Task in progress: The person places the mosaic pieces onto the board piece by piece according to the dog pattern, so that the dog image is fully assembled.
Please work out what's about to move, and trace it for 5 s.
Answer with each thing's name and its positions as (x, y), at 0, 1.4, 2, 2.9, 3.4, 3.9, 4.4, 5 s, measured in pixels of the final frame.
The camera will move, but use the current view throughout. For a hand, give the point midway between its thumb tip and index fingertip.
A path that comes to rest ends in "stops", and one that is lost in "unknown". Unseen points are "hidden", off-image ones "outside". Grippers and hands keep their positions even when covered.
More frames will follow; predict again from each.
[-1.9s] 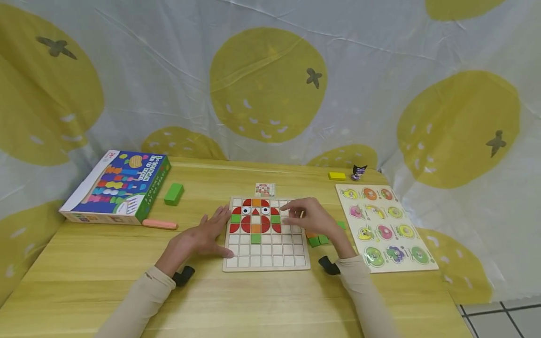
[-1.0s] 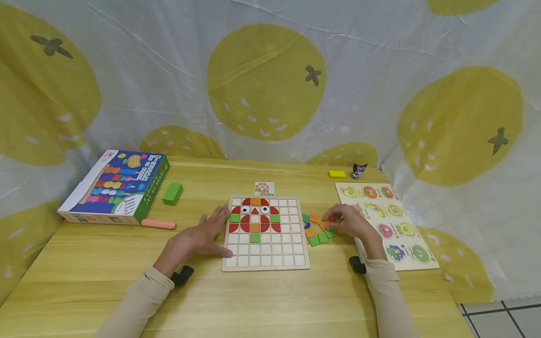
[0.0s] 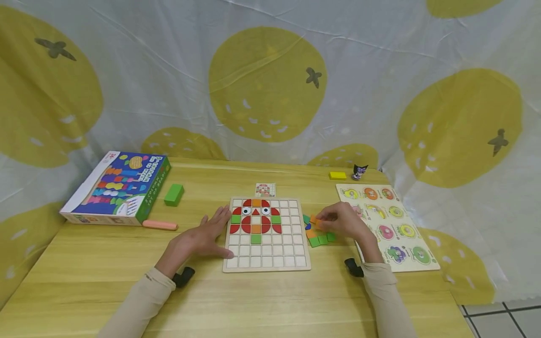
orange square tile: (317, 223) (267, 240) stops
orange square tile: (314, 219) (314, 219) (314, 219) (315, 220) (315, 220) (296, 227) (278, 239) (277, 239)
right hand: (312, 225) (261, 238) (260, 241) (312, 219) (312, 221) (293, 225) (273, 238) (275, 234)

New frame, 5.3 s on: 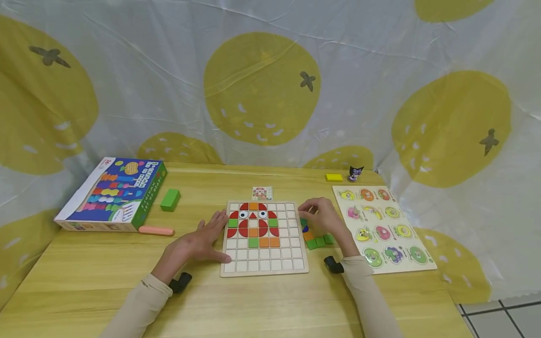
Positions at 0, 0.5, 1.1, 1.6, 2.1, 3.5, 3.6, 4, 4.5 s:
teal quarter-circle tile: (303, 223) (304, 221) (304, 223) (290, 235) (286, 236) (284, 242) stops
right hand: (293, 214) (298, 223) (295, 219) (282, 232) (282, 237) (301, 229) (301, 231) (302, 236) (295, 232)

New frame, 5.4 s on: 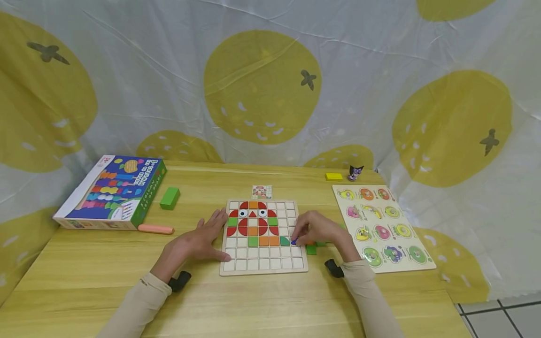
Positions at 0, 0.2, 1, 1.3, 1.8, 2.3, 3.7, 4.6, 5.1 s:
green square tile: (341, 228) (341, 228) (341, 228) (341, 228) (341, 228) (340, 226) (254, 250) stops
right hand: (288, 243) (288, 243) (295, 240) (298, 236) (327, 222) (334, 227) (247, 250) (268, 229) (311, 227)

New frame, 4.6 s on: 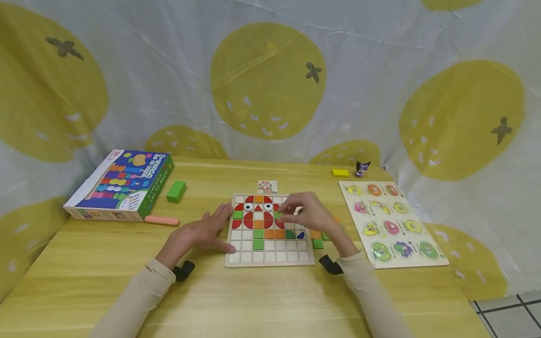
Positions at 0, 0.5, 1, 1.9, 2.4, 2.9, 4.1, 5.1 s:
orange square tile: (315, 234) (315, 234) (315, 233) (301, 230) (274, 243) (270, 245) stops
right hand: (273, 221) (317, 221) (310, 235) (298, 228) (268, 241) (265, 246) (331, 216) (326, 218)

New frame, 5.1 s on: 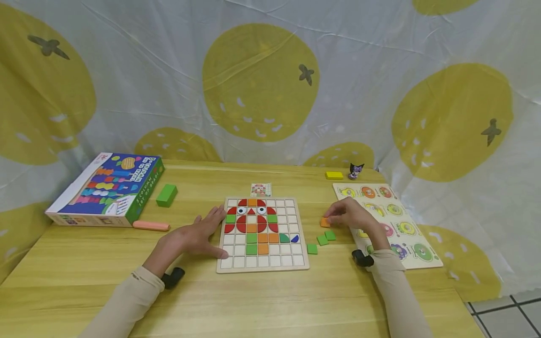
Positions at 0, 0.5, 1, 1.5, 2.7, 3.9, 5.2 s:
orange square tile: (325, 223) (288, 237) (275, 248) stops
green square tile: (322, 239) (322, 239) hidden hidden (323, 240) (286, 248) (285, 248)
right hand: (321, 221) (284, 234) (270, 247) (271, 247) (320, 241) (282, 247) (326, 236)

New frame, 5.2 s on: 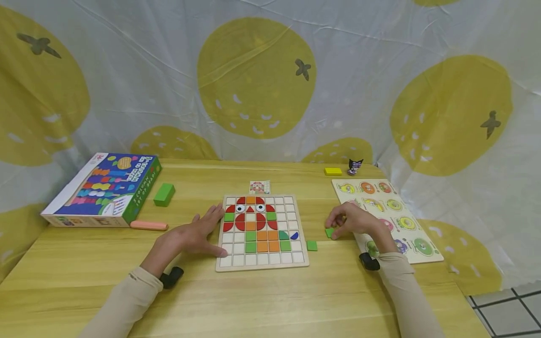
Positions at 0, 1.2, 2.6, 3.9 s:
green square tile: (330, 232) (271, 247) (251, 259) (251, 259)
green square tile: (312, 245) hidden (312, 246) (289, 249)
right hand: (325, 233) (266, 244) (306, 241) (287, 246)

